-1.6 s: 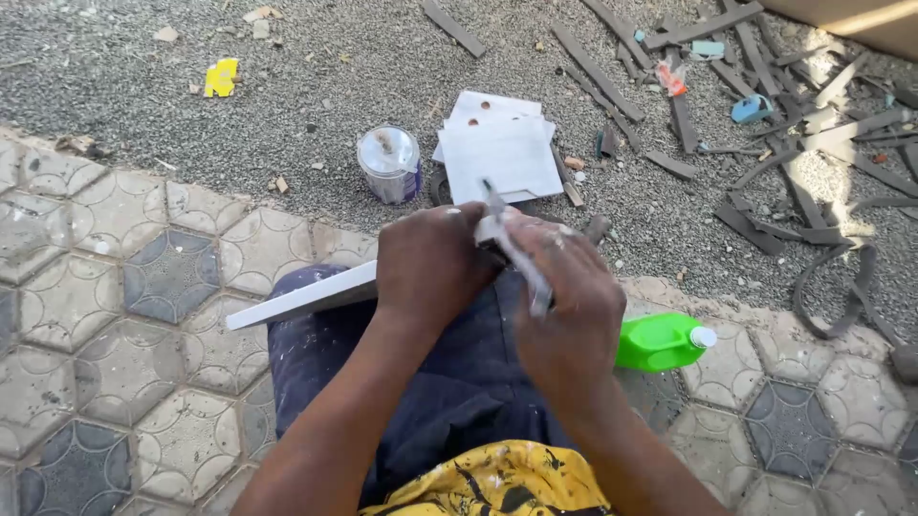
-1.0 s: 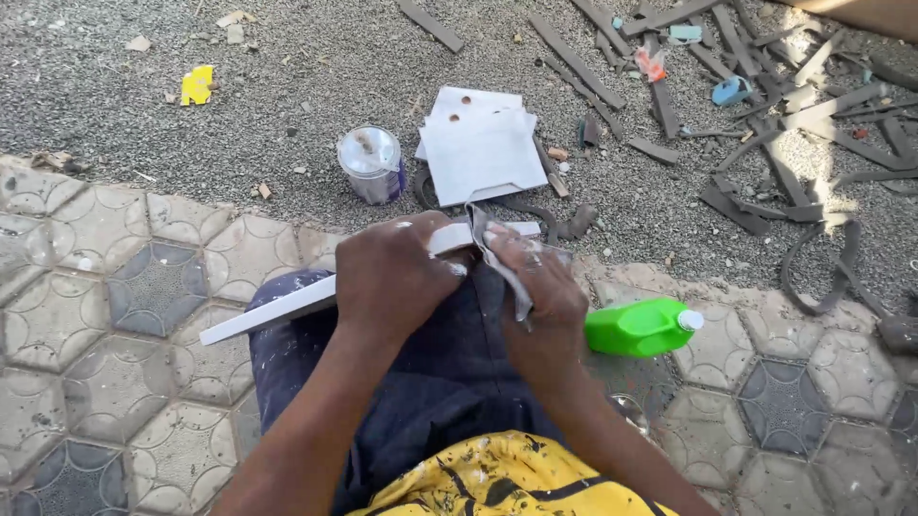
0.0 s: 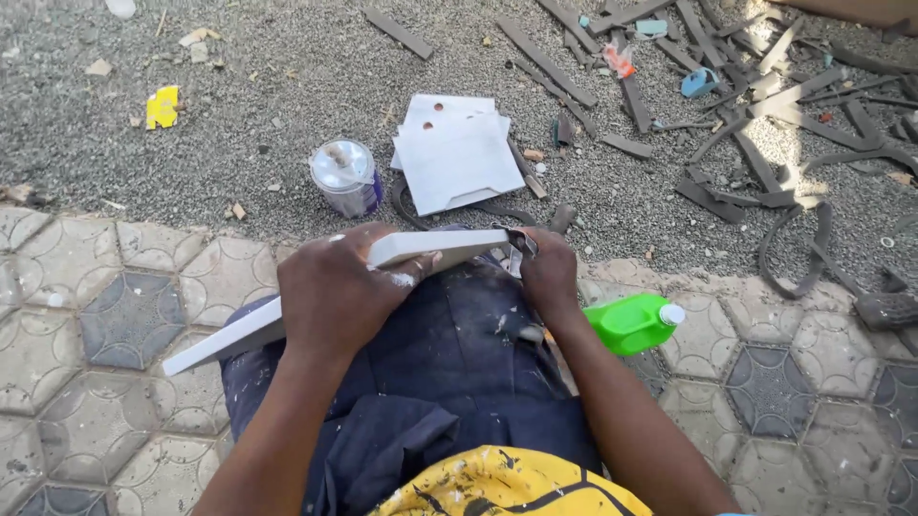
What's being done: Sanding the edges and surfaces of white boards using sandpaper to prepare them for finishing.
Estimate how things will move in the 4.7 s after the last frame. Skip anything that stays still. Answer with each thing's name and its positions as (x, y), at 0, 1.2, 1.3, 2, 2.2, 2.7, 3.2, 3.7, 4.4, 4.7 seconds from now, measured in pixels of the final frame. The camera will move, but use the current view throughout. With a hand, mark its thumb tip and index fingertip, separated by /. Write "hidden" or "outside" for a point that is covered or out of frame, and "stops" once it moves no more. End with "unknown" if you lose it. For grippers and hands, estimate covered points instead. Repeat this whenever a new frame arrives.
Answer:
white board: (390, 254) (385, 248) (380, 245) (384, 254) (387, 252) (290, 323) (387, 258) (289, 319) (287, 320) (390, 247)
folded gray sandpaper: (519, 247) (506, 243) (494, 252) (504, 254) (489, 249) (451, 264) (528, 254) (472, 248) (488, 249) (504, 260)
left hand: (417, 257)/(392, 244) (430, 256)/(393, 246) (426, 251)/(388, 241) (427, 254)/(394, 248) (424, 257)/(393, 248) (422, 272)/(409, 255) (417, 263)/(398, 250) (424, 260)/(400, 244) (430, 256)/(406, 247) (424, 256)/(394, 241)
right hand: (517, 239)/(512, 229) (503, 242)/(501, 230) (478, 257)/(486, 234) (493, 249)/(496, 237) (473, 255)/(483, 239) (442, 271)/(444, 252) (542, 251)/(540, 240) (465, 259)/(468, 236) (479, 261)/(481, 233) (488, 267)/(503, 240)

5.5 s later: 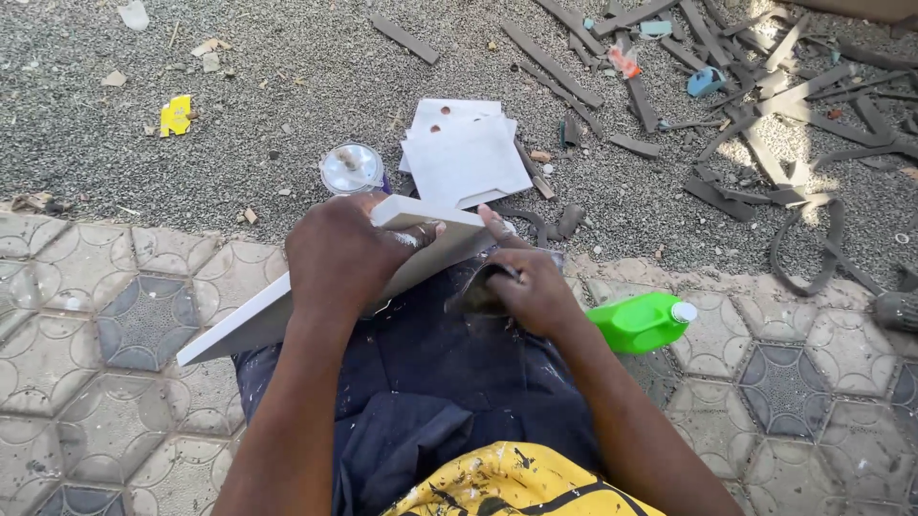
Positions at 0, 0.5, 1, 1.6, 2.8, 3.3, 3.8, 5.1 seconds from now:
white board: (413, 261) (406, 269) (415, 260) (408, 271) (402, 235) (360, 187) (312, 249) (308, 331)
folded gray sandpaper: (479, 291) (500, 264) (534, 227) (481, 245) (478, 243) (560, 127) (390, 217) (436, 289)
left hand: (427, 227)/(401, 212) (442, 219)/(397, 208) (444, 218)/(396, 208) (441, 227)/(405, 218) (414, 245)/(405, 229) (240, 239)/(200, 226) (291, 269)/(216, 217) (411, 277)/(403, 258)
right hand: (490, 279)/(471, 275) (511, 256)/(504, 241) (548, 233)/(545, 223) (476, 252)/(472, 229) (473, 274)/(476, 217) (528, 135)/(538, 96) (342, 239)/(368, 194) (441, 289)/(417, 268)

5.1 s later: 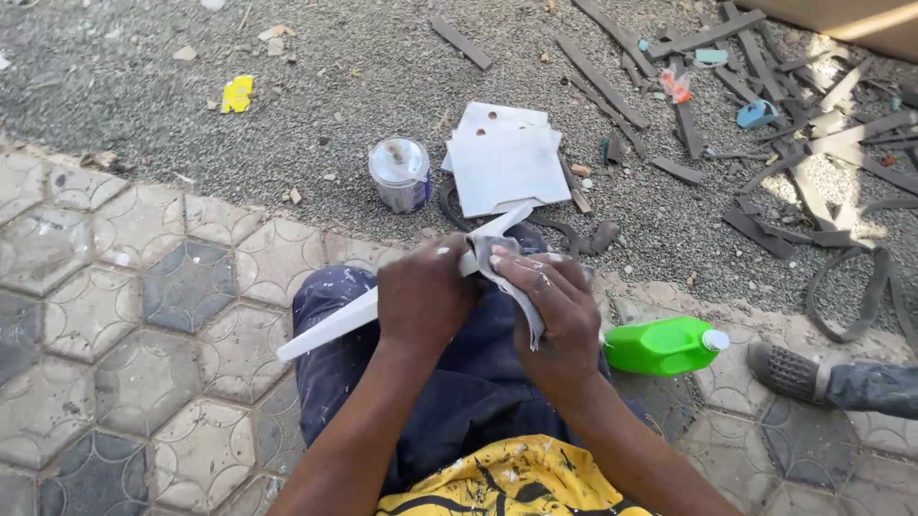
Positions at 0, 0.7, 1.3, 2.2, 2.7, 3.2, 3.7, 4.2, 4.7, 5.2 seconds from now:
white board: (367, 308) (462, 264) (366, 314) (469, 270) (465, 272) (470, 271) (467, 274) stops
folded gray sandpaper: (505, 281) (510, 275) (505, 283) (518, 275) (512, 264) (519, 258) (511, 263) (516, 259) (509, 265) (518, 268)
right hand: (510, 281)/(490, 259) (509, 281)/(494, 261) (506, 293)/(492, 263) (514, 269)/(500, 255) (517, 263)/(500, 251) (516, 263)/(513, 248) (504, 268)/(507, 251) (508, 268)/(512, 249) (501, 272)/(504, 251) (521, 271)/(510, 251)

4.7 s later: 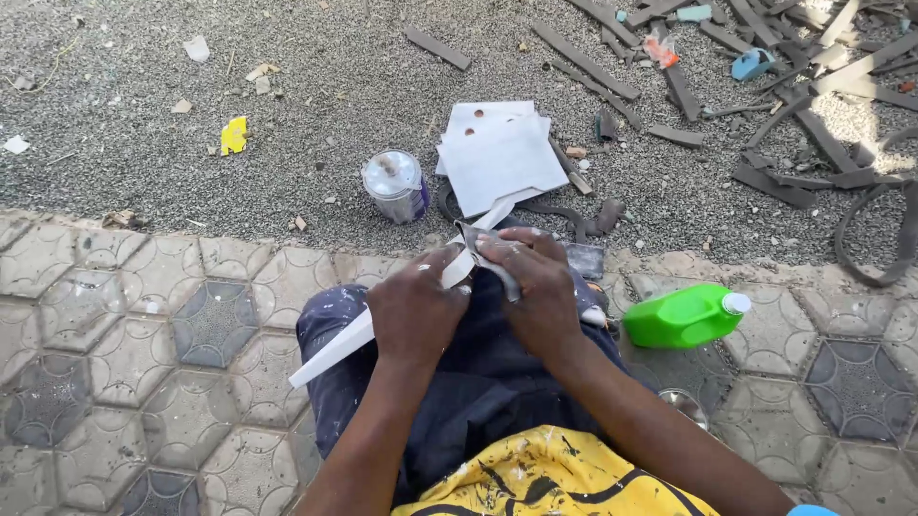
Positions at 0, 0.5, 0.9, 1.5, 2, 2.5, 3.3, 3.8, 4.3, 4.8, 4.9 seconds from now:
white board: (453, 274) (449, 277) (360, 329) (367, 322) (366, 324) (369, 321) (450, 272) stops
folded gray sandpaper: (486, 258) (495, 260) (477, 283) (481, 280) (485, 281) (489, 275) (487, 264) (502, 317) (487, 321) (558, 240) (533, 253)
left hand: (460, 275)/(454, 249) (461, 274)/(450, 249) (452, 286)/(450, 262) (452, 285)/(453, 273) (460, 283)/(453, 257) (456, 277)/(462, 249) (454, 283)/(452, 246) (458, 265)/(445, 242) stops
right hand: (480, 266)/(479, 245) (499, 262)/(484, 244) (481, 283)/(457, 267) (487, 284)/(469, 273) (479, 284)/(466, 264) (482, 278)/(472, 253) (481, 269)/(473, 248) (497, 309)/(490, 316) (491, 320)/(474, 315) (572, 240)/(562, 229) (536, 250)/(527, 241)

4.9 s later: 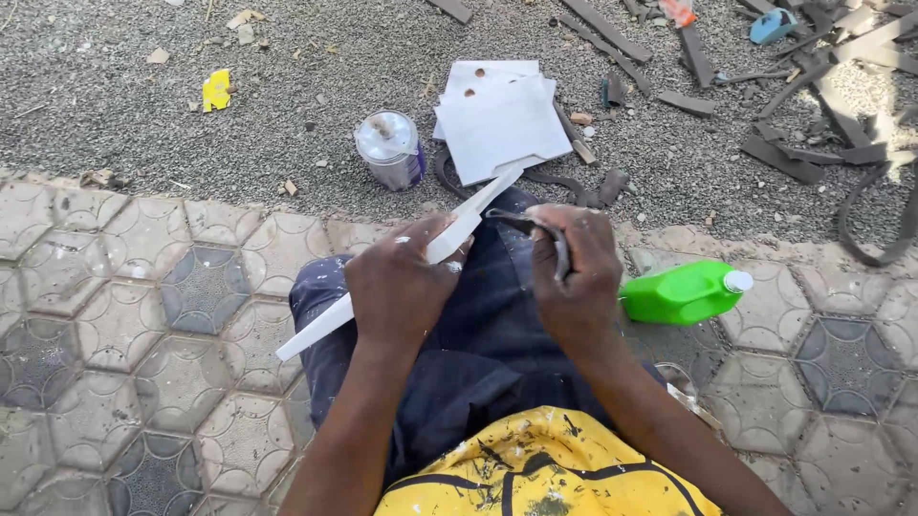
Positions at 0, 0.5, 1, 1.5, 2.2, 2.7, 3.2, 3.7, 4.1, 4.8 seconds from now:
white board: (442, 245) (346, 307) (353, 302) (356, 299) (348, 305) (400, 233) (378, 238) (374, 258) stops
folded gray sandpaper: (539, 232) (484, 263) (486, 256) (494, 248) (495, 232) (542, 143) (528, 146) (531, 205) (554, 198) (586, 205)
left hand: (462, 246)/(442, 220) (454, 251)/(450, 222) (458, 253)/(457, 217) (445, 260)/(461, 222) (447, 258)/(452, 221) (348, 276)/(308, 250) (276, 256)/(256, 193) (463, 193)/(455, 214) (453, 199)/(456, 224) (464, 207)/(460, 225)
right hand: (543, 229)/(534, 219) (478, 253)/(464, 241) (490, 245)/(469, 234) (486, 235)/(475, 222) (491, 238)/(482, 206) (537, 152)/(534, 108) (527, 151)/(531, 126) (503, 232)/(491, 193) (539, 201)/(532, 168) (573, 202)/(559, 188)

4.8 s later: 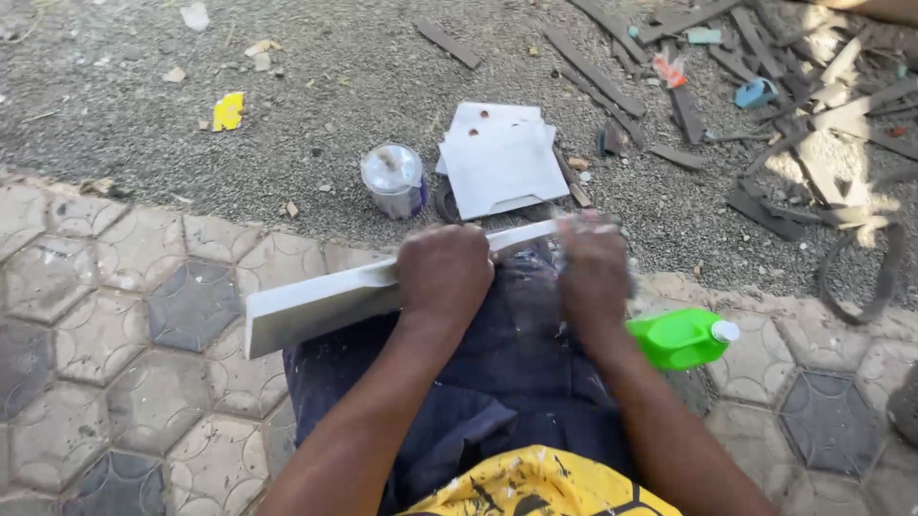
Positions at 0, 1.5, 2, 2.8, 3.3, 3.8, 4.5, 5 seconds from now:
white board: (384, 287) (352, 291) (449, 249) (373, 315) (380, 320) (476, 265) (461, 245) (451, 242)
folded gray sandpaper: (585, 251) (573, 243) (560, 218) (541, 277) (551, 277) (555, 248) (571, 252) (564, 240)
left hand: (470, 246)/(466, 263) (457, 238)/(445, 246) (443, 241)/(427, 225) (488, 278)/(490, 253) (499, 273)/(493, 252) (480, 271)/(484, 251) (476, 250)/(473, 236) (480, 241)/(471, 222)
right hand: (574, 248)/(560, 233) (584, 237)/(575, 221) (532, 213)/(556, 171) (528, 283)/(526, 253) (546, 283)/(544, 260) (544, 266)/(554, 230) (579, 245)/(571, 228) (573, 237)/(563, 227)

